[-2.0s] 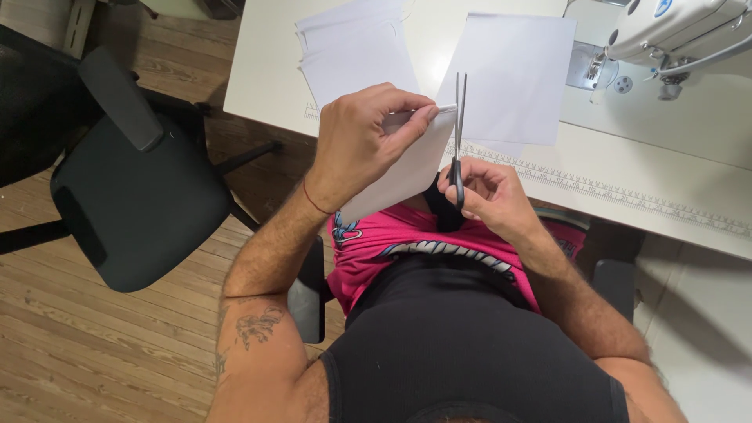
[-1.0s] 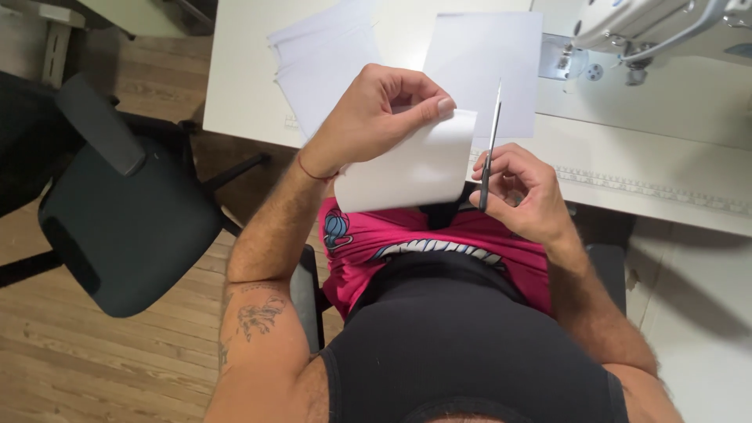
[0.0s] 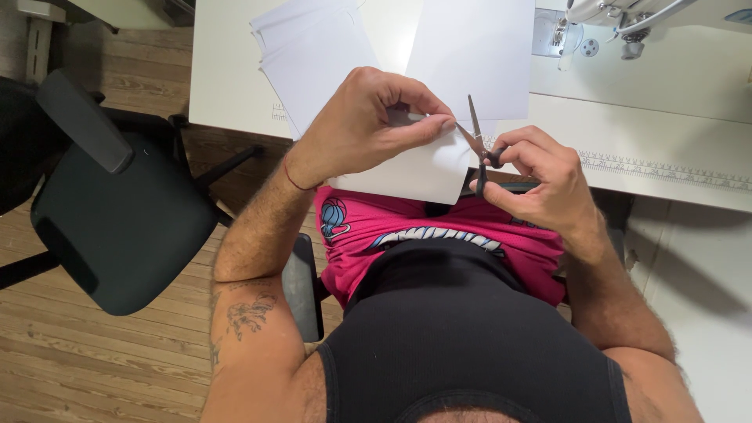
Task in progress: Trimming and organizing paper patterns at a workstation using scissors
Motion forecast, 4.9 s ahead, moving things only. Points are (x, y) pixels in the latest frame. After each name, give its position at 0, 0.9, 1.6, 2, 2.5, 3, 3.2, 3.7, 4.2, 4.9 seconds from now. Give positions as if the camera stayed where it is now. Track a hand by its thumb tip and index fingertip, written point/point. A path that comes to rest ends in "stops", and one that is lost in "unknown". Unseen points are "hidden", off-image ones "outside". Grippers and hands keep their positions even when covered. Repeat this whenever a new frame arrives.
black-handled scissors: (481, 149) (498, 139) (535, 131) (473, 119) (442, 129) (442, 141) (440, 139) (448, 129) (446, 150) (451, 131)
plain white pattern sheet: (405, 162) (408, 155) (473, 63) stops
plain white pattern sheet: (314, 71) (314, 71) (314, 71) (317, 86) (349, 119) (373, 143) (378, 147) (385, 141) (390, 143) (394, 161)
left hand: (454, 122)/(452, 130) (449, 115)/(449, 122) (378, 50)/(366, 28) (325, 49)/(307, 28) (366, 64)/(366, 59) (388, 82)/(393, 83) (392, 87)/(398, 90) (397, 94)/(406, 96) (403, 95)/(411, 99) (417, 114)/(424, 117)
right hand: (475, 182)/(500, 170) (495, 161)/(508, 164) (512, 156)/(518, 147) (458, 152)/(461, 147) (446, 161)/(428, 173) (444, 173)/(433, 184) (436, 177)/(436, 185) (438, 162)/(440, 172) (442, 187)/(429, 179) (440, 175)/(440, 173)

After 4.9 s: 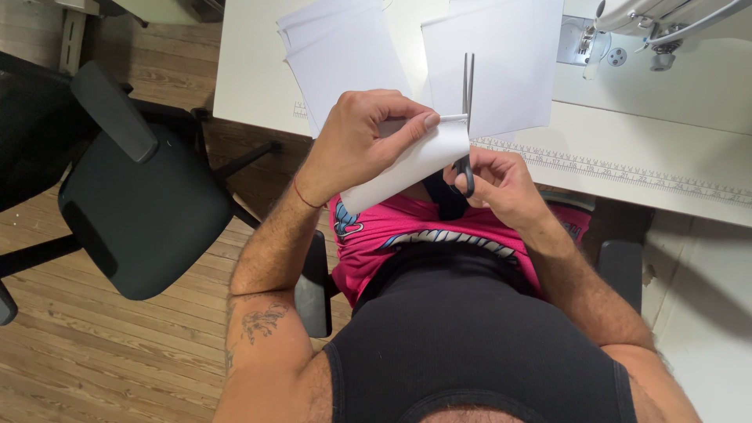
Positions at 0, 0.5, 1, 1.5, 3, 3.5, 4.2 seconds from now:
black-handled scissors: (466, 135) (586, 128) (536, 128) (479, 111) (593, 136) (489, 139) (440, 147)
plain white pattern sheet: (409, 162) (415, 148) (450, 89) (474, 49) hidden hidden hidden
plain white pattern sheet: (343, 65) (343, 65) (343, 65) (339, 91) (486, 69) stops
plain white pattern sheet: hidden hidden hidden hidden (363, 93) (351, 108) (365, 160)
left hand: (434, 116)/(440, 120) (455, 77)/(450, 95) unknown
right hand: (454, 179)/(453, 177) (551, 160)/(538, 156) (502, 155)/(514, 143) (460, 150)/(457, 147) (554, 178)/(547, 169) (474, 177)/(473, 175) (440, 181)/(430, 186)

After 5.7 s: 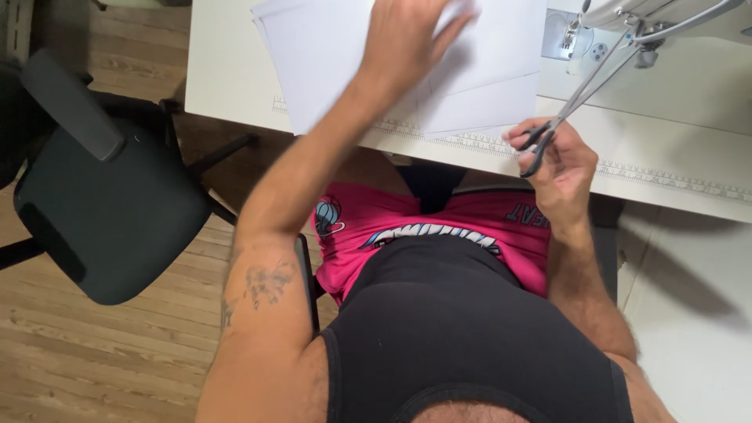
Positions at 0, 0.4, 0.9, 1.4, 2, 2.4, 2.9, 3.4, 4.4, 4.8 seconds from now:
black-handled scissors: (562, 115) (505, 103) (506, 99) (511, 94) (520, 98) (507, 103) (499, 104) (447, 132) (458, 128) (460, 129)
plain white pattern sheet: (484, 41) (479, 19) stops
plain white pattern sheet: (320, 61) (320, 61) (320, 61) (320, 61) (320, 61) (320, 61) (329, 69) (380, 112) (413, 147) (414, 147)
left hand: (467, 15)/(462, 2) (427, 113)/(417, 119) (435, 118)/(425, 103) (376, 182)/(366, 183) (263, 163)/(256, 176) outside (350, 3)/outside (405, 45)/(402, 51) (443, 102)/(445, 103) (444, 103)/(445, 109)
right hand: (514, 155)/(514, 140) (472, 139)/(481, 123) (474, 142)/(483, 124) (481, 138)/(484, 123) (482, 140)/(487, 121) (478, 137)/(480, 123) (474, 140)/(476, 125) (447, 164)/(434, 174) (444, 173)/(435, 171) (448, 175)/(435, 168)

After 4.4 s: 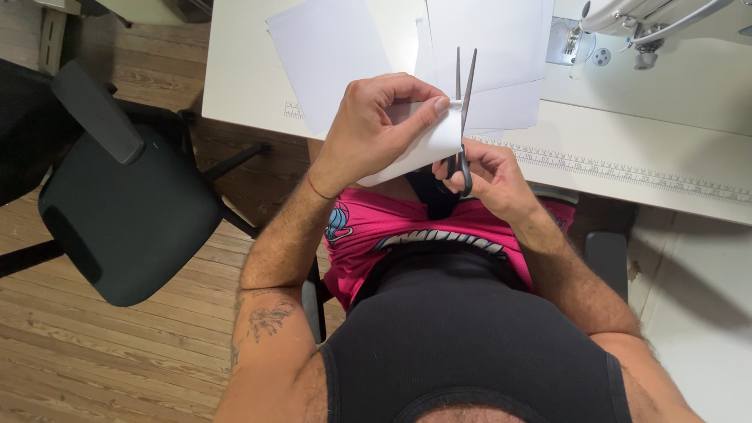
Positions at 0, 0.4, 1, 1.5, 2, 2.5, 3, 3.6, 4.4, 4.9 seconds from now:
black-handled scissors: (462, 132) (463, 132) (539, 108) (554, 96) (601, 129) (496, 124) (515, 81) (597, 84) (547, 106) (498, 106)
plain white pattern sheet: (417, 141) (418, 141) (425, 140) (460, 108) (481, 36) (470, 36) (470, 36) hidden hidden hidden
plain white pattern sheet: (327, 56) (327, 56) (327, 56) (327, 56) (327, 56) (314, 73) (343, 135) (462, 89) (457, 54) hidden
plain white pattern sheet: hidden hidden hidden hidden hidden hidden (224, 80) (224, 80) (357, 129) (480, 54)
left hand: (446, 104)/(448, 106) (447, 104)/(448, 111) (445, 125)/(464, 82) (440, 84)/(439, 83) outside (308, 57)/(276, 37) (374, 90)/(369, 66) (426, 68)/(434, 59) (369, 78)/(365, 67) outside
right hand: (448, 175)/(440, 174) (453, 176)/(440, 171) (498, 150)/(486, 138) (512, 123)/(508, 111) (549, 139)/(545, 138) (464, 155)/(468, 153) (468, 115)/(468, 97) (541, 96)/(546, 90) (505, 130)/(511, 126) (475, 133)/(481, 122)

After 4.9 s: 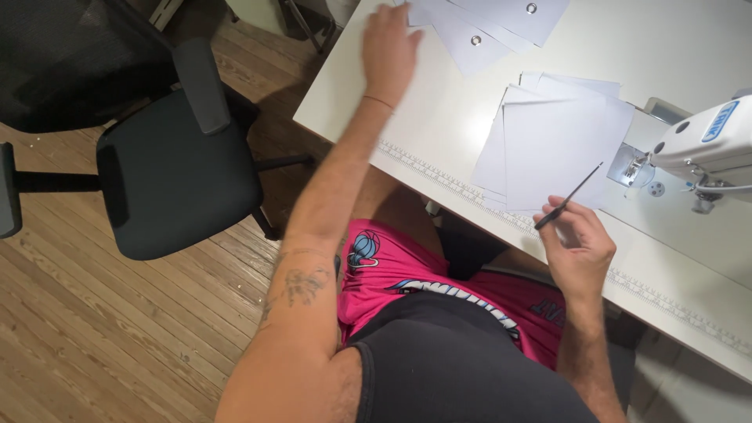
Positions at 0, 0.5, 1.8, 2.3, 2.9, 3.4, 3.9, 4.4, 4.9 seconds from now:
black-handled scissors: (565, 201) (571, 203) (521, 232) (516, 227) (553, 207) (535, 215) (686, 274) (636, 209) (629, 200)
white sheet with metal eyelets: hidden hidden (479, 188) (469, 225) (472, 214) (497, 212) (535, 216) (541, 213) (531, 219)
left hand: (420, 33)/(408, 6) (411, 66)/(409, 70) (486, 164)/(491, 153) (495, 198)/(502, 197) (492, 190)/(495, 190) (499, 182)/(515, 175) (567, 174)/(577, 169) (606, 196)/(592, 193) (570, 174)/(588, 188)
right hand: (537, 217)/(545, 209) (541, 213)/(548, 208) (510, 271)/(519, 274) (501, 270)/(497, 256) (521, 236)/(519, 229) (523, 236)/(538, 239) (605, 292)/(657, 232) (575, 223)/(632, 199) (561, 210)/(622, 191)

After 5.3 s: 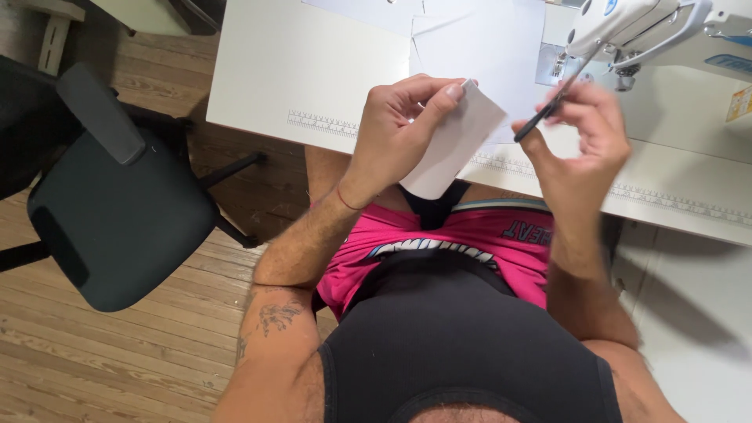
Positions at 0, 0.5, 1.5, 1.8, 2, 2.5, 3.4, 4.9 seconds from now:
black-handled scissors: (557, 99) (493, 130) (579, 116) (540, 76) (526, 83) (477, 128) (545, 134) (484, 58)
white sheet with metal eyelets: (456, 141) (453, 160) (460, 147) (462, 143) (466, 172) (490, 220) (466, 71) (444, 85)
left hand: (457, 89)/(473, 88) (471, 111)/(480, 95) (471, 104)/(485, 84) (472, 87)/(493, 59) (460, 139)/(488, 121) (476, 200)/(499, 150) outside (480, 8)/outside
right hand: (518, 117)/(541, 118) (494, 158)/(508, 154) (522, 150)/(558, 106) (488, 116)/(535, 73) (495, 124)/(503, 89) (453, 174)/(446, 138) (506, 153)/(525, 126) (461, 88)/(468, 111)

